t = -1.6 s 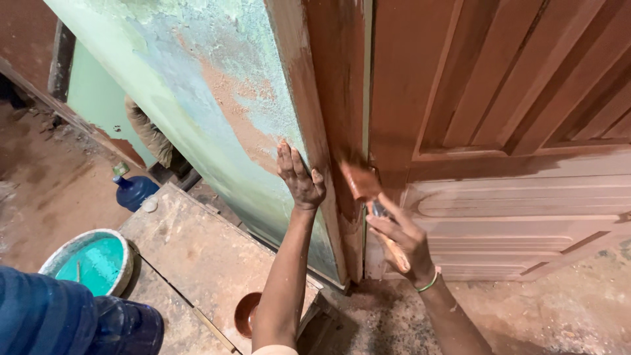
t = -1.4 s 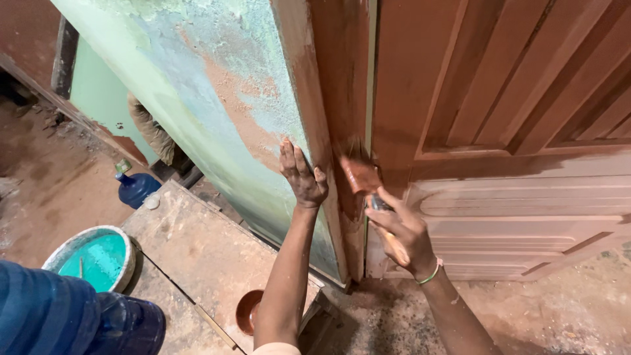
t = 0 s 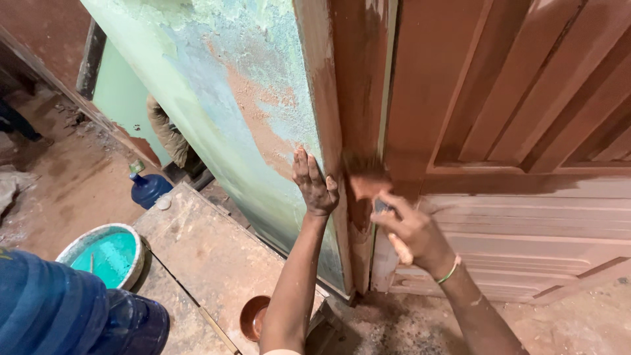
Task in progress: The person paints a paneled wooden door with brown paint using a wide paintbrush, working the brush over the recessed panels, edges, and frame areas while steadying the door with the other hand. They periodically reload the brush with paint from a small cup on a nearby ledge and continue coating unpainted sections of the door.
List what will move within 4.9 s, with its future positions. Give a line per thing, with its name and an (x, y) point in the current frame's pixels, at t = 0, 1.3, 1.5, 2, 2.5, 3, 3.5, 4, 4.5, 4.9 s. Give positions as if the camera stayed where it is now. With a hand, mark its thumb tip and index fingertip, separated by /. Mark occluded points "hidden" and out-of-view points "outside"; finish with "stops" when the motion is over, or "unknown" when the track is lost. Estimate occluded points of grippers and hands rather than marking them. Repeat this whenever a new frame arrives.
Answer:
wide paintbrush with wooden handle: (380, 204) (393, 189) (378, 232) (396, 192) (395, 279) (484, 288) (421, 290) (311, 318) (268, 321) (288, 327)
left hand: (328, 176)/(310, 155) (327, 175)/(308, 154) (327, 175)/(308, 154) (326, 174)/(307, 154) (325, 173)/(305, 152) (320, 172)/(303, 152) (335, 272)/(319, 244) outside/(240, 337) (281, 352)/(248, 328) (282, 351)/(249, 328)
right hand: (382, 223)/(374, 215) (393, 218)/(386, 211) (386, 246)/(372, 242) (394, 216)/(389, 212) (394, 290)/(393, 281) (488, 310)/(491, 297) (444, 324)/(444, 318) (328, 325)/(321, 322) (260, 322)/(265, 317) (298, 340)/(294, 332)

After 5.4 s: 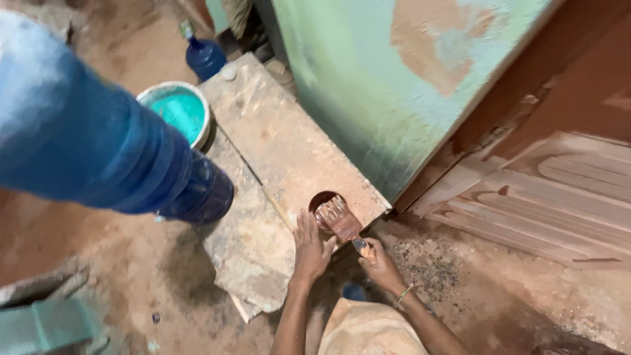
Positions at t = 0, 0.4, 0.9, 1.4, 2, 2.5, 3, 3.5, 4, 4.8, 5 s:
wide paintbrush with wooden handle: (356, 240) (416, 217) (601, 239) (613, 208) outside outside outside outside outside outside outside
left hand: (334, 237)/(309, 212) (359, 220)/(337, 191) (519, 224)/(511, 184) (582, 188)/(582, 143) (589, 183)/(598, 136) (569, 184)/(596, 138) (563, 185)/(586, 137) (562, 186)/(586, 137) (559, 185)/(583, 137) (556, 186)/(578, 138) (553, 184)/(577, 137)
right hand: (358, 254)/(362, 234) (416, 238)/(417, 222) (595, 265)/(591, 248) (614, 232)/(610, 211) outside outside outside outside outside outside outside

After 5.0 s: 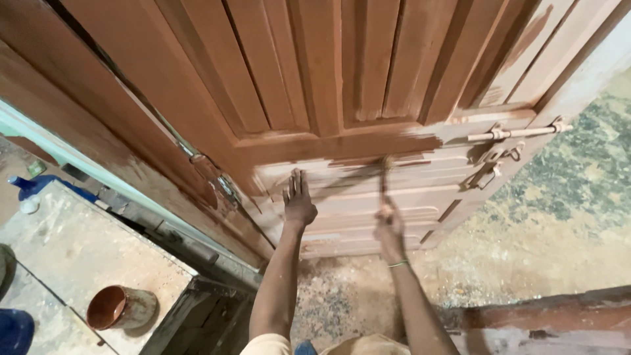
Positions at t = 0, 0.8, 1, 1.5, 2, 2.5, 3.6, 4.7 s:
wide paintbrush with wooden handle: (384, 195) (379, 201) (350, 214) (398, 198) (432, 204) (352, 208) (435, 193) (348, 208)
right hand: (377, 207)/(385, 189) (376, 211)/(381, 198) (355, 218)/(348, 207) (396, 204)/(399, 194) (428, 207)/(437, 199) (357, 217)/(354, 205) (417, 206)/(432, 194) (343, 214)/(348, 203)

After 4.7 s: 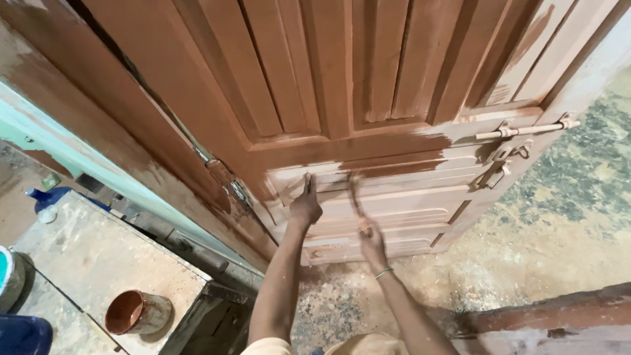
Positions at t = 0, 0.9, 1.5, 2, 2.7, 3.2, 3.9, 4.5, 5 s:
wide paintbrush with wooden handle: (359, 210) (307, 220) (305, 205) (383, 203) (376, 206) (286, 215) (271, 226) (301, 216) (377, 215)
left hand: (315, 205)/(312, 168) (300, 208)/(286, 176) (267, 200)/(253, 168) (269, 199)/(256, 164) (261, 198)/(256, 163) stops
right hand: (354, 216)/(358, 205) (309, 230)/(310, 211) (294, 214)/(299, 199) (373, 206)/(382, 194) (367, 208)/(384, 190) (289, 218)/(289, 202) (272, 228)/(274, 211) (293, 218)/(302, 199) (373, 206)/(377, 198)

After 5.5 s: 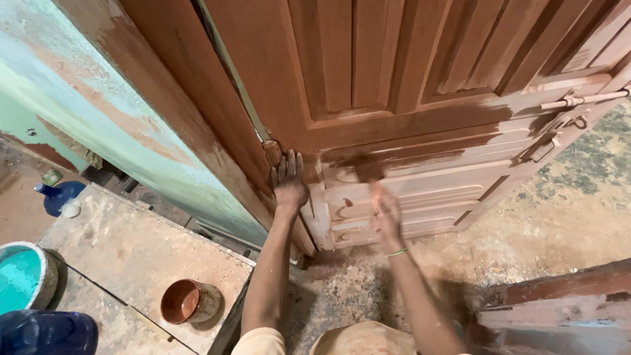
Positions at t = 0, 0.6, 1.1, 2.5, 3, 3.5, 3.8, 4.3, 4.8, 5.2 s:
wide paintbrush with wooden handle: (375, 183) (390, 178) (426, 166) (332, 192) (335, 179) (331, 201) (335, 180) (343, 191) (344, 215) (354, 178)
right hand: (374, 193)/(374, 183) (379, 177)/(386, 169) (416, 159)/(423, 152) (331, 210)/(325, 196) (330, 197)/(330, 187) (325, 214)/(322, 204) (334, 208)/(325, 191) (341, 203)/(332, 195) (338, 218)/(327, 211) (352, 198)/(344, 191)

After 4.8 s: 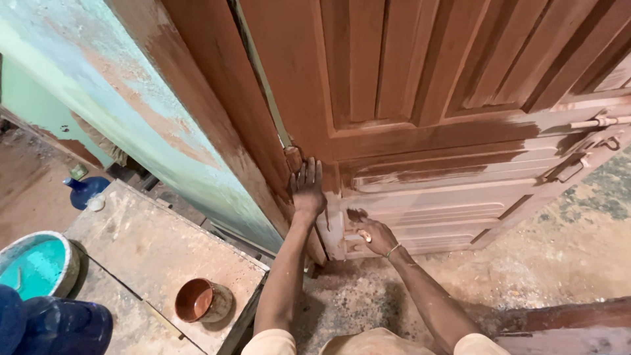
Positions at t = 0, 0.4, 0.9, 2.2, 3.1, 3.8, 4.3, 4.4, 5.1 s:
wide paintbrush with wooden handle: (360, 225) (372, 188) (370, 222) (404, 203) (427, 207) (391, 210) (321, 218) (333, 215) (347, 216)
left hand: (319, 186)/(318, 153) (318, 185)/(319, 153) (319, 184)/(317, 153) (416, 207)/(395, 196) (433, 216)/(421, 201) (397, 214)/(385, 203) (338, 222)/(319, 214) (336, 213)/(320, 204) (352, 215)/(341, 208)
right hand: (353, 227)/(343, 220) (370, 208)/(362, 201) (368, 232)/(358, 222) (453, 191)/(461, 153) (457, 186)/(464, 149) stops

